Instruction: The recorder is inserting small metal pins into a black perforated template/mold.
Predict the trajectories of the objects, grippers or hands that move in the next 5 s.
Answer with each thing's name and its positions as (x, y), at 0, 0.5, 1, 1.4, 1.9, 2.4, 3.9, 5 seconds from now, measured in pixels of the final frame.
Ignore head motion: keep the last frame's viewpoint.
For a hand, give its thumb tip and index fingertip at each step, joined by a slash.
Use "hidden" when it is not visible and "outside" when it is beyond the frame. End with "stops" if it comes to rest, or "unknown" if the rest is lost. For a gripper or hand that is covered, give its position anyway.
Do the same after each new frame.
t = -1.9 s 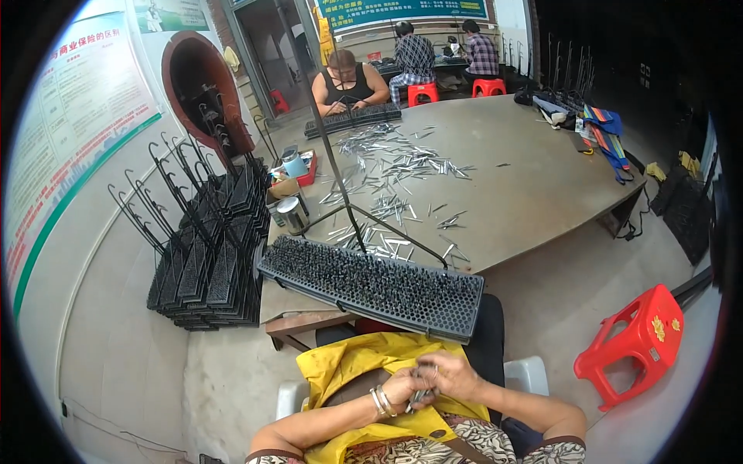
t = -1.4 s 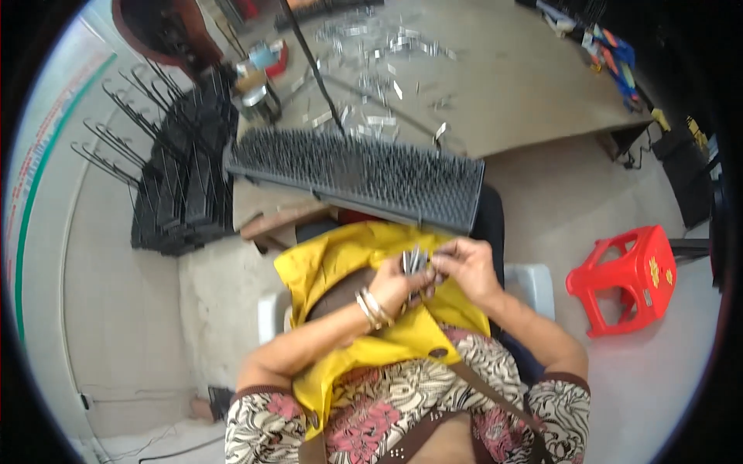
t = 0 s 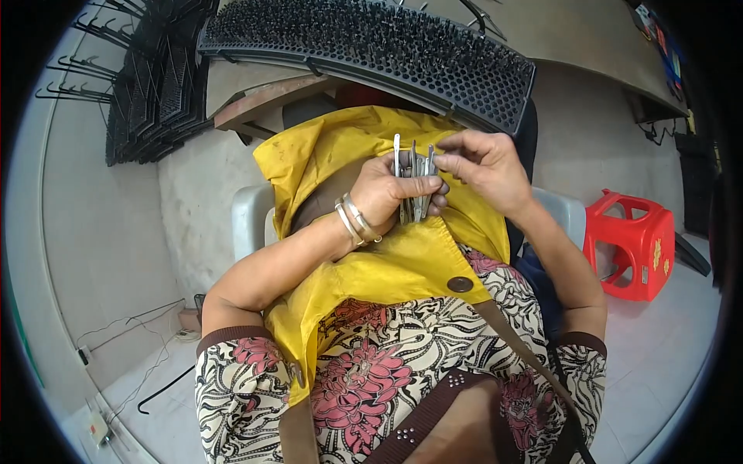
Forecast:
bundle of metal pins: (413, 181) (409, 180) (412, 172) (421, 167) (416, 166) (417, 166) (402, 164) (407, 186)
left hand: (438, 180)/(435, 170) (429, 170)/(429, 169) (428, 160)/(432, 158) (439, 155)/(442, 151) (429, 154)/(429, 147) (434, 154)/(427, 148) (423, 158)/(417, 142) (423, 187)/(421, 173)
right hand: (447, 150)/(444, 147) (486, 118)/(483, 117) (480, 60)/(482, 55) (448, 126)/(447, 120) (483, 52)/(488, 47) (469, 61)/(465, 53) (447, 108)/(447, 98) (456, 76)/(452, 64)

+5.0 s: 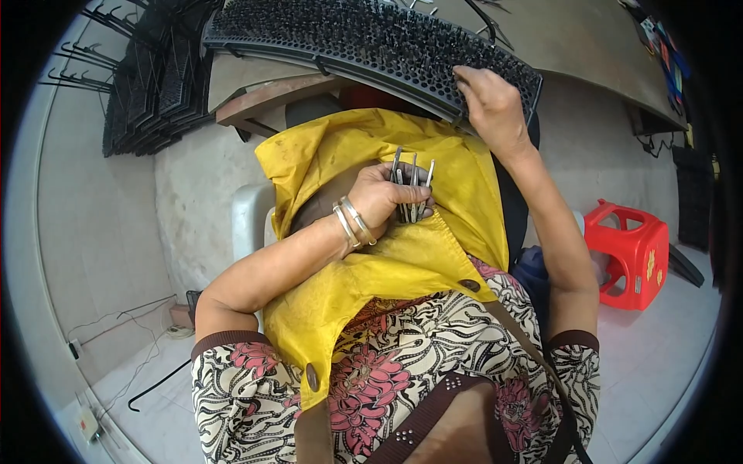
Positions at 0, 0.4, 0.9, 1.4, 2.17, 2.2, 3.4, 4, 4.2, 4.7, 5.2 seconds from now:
right hand: (464, 83)/(461, 71) (471, 73)/(466, 64) (472, 82)/(469, 75) (474, 85)/(477, 80) (471, 76)/(479, 77) (472, 72)/(479, 74) (475, 61)/(479, 56) (428, 152)/(428, 139) (456, 126)/(460, 114) (466, 69)/(469, 63) (454, 112)/(453, 100)

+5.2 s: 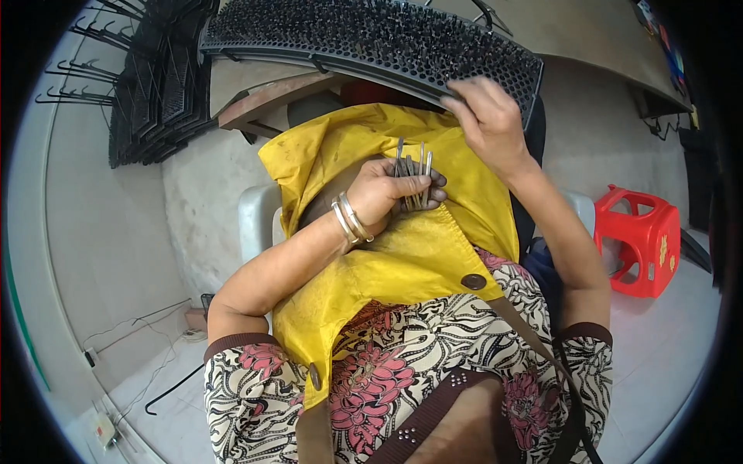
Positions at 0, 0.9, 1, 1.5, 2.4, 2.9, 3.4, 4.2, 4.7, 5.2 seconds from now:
bundle of metal pins: (412, 181) (468, 140) (467, 130) (472, 144) (462, 132) (467, 137) (456, 135) stops
single metal pin: hidden (502, 151) (515, 130) hidden hidden hidden hidden hidden hidden hidden
left hand: (427, 179)/(434, 174) (485, 139)/(490, 138) (484, 130)/(489, 129) (485, 142)/(488, 141) (476, 129)/(481, 129) (486, 133)/(491, 135) (472, 131)/(476, 128) stops
right hand: (452, 102)/(450, 90) (517, 126)/(516, 121) (531, 109)/(530, 105) (529, 61)/(531, 57) (532, 54)/(532, 53) (494, 93)/(498, 82) (505, 50)/(507, 43) (488, 71)/(492, 55) (474, 62)/(477, 58) (487, 56)/(491, 54)

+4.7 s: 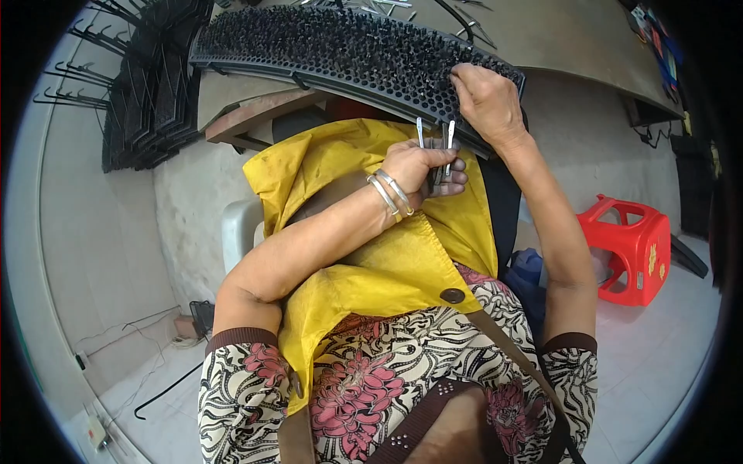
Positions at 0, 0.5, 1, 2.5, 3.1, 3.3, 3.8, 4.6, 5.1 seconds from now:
bundle of metal pins: (435, 155) (436, 154) (438, 150) (447, 153) (441, 156) (442, 157) (447, 153) (436, 140) (449, 152)
left hand: (453, 151)/(455, 152) (453, 148)/(455, 149) (455, 145)/(461, 147) (462, 150)/(470, 151) (454, 152)/(462, 152) (456, 154)/(463, 153) (464, 148)/(470, 151) (448, 142)/(458, 148) (456, 147)/(465, 152)
right hand: (457, 78)/(460, 73) (470, 71)/(474, 69) (473, 81)/(475, 79) (475, 111)/(475, 100) (504, 76)/(508, 70) (488, 69)/(489, 60) (478, 103)/(475, 95) (526, 71)/(529, 66) (500, 75)/(497, 68)

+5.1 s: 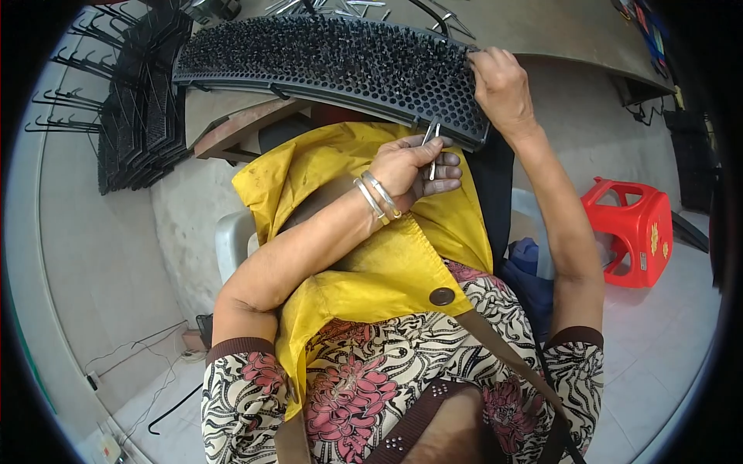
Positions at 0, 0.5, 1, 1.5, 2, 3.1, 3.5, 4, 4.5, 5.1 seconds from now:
bundle of metal pins: (432, 148) (434, 149) (433, 139) (414, 128) (416, 130) hidden hidden hidden hidden hidden
left hand: (438, 142)/(449, 147) (438, 144)/(449, 145) (439, 139)/(451, 146) (421, 136)/(435, 146) (418, 139)/(436, 151) (422, 156)/(430, 155) (283, 61)/(296, 59) (237, 116)/(249, 113) (249, 126)/(262, 125) (260, 135)/(273, 135)
right hand: (479, 64)/(475, 57) (483, 67)/(494, 66) (457, 102)/(459, 92) (465, 89)/(470, 83) (441, 77)/(439, 72) (457, 91)/(456, 79) (490, 14)/(503, 15) outside outside (326, 34)/(301, 15)

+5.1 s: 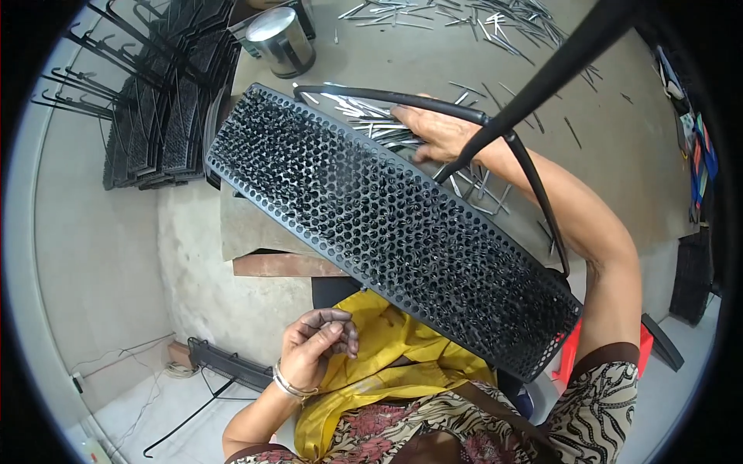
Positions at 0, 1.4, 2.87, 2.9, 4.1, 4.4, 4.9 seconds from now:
bundle of metal pins: (389, 125) (626, 238) (429, 404) (427, 404) (406, 380) (397, 376) (387, 373)
single metal pin: hidden hidden (402, 430) (402, 430) (402, 430) (402, 416) (493, 401)
left hand: (335, 326)/(345, 317) (519, 376)/(526, 336) (446, 421)/(457, 385) (444, 417)/(456, 382) (422, 360)/(421, 364) (413, 353)/(408, 362) (406, 350)/(407, 352)
right hand: (420, 153)/(397, 111) (620, 210)/(615, 211) (451, 399)/(448, 386) (451, 397)/(448, 386) (444, 417)/(446, 414) (433, 411)/(426, 408) (509, 393)/(512, 390)

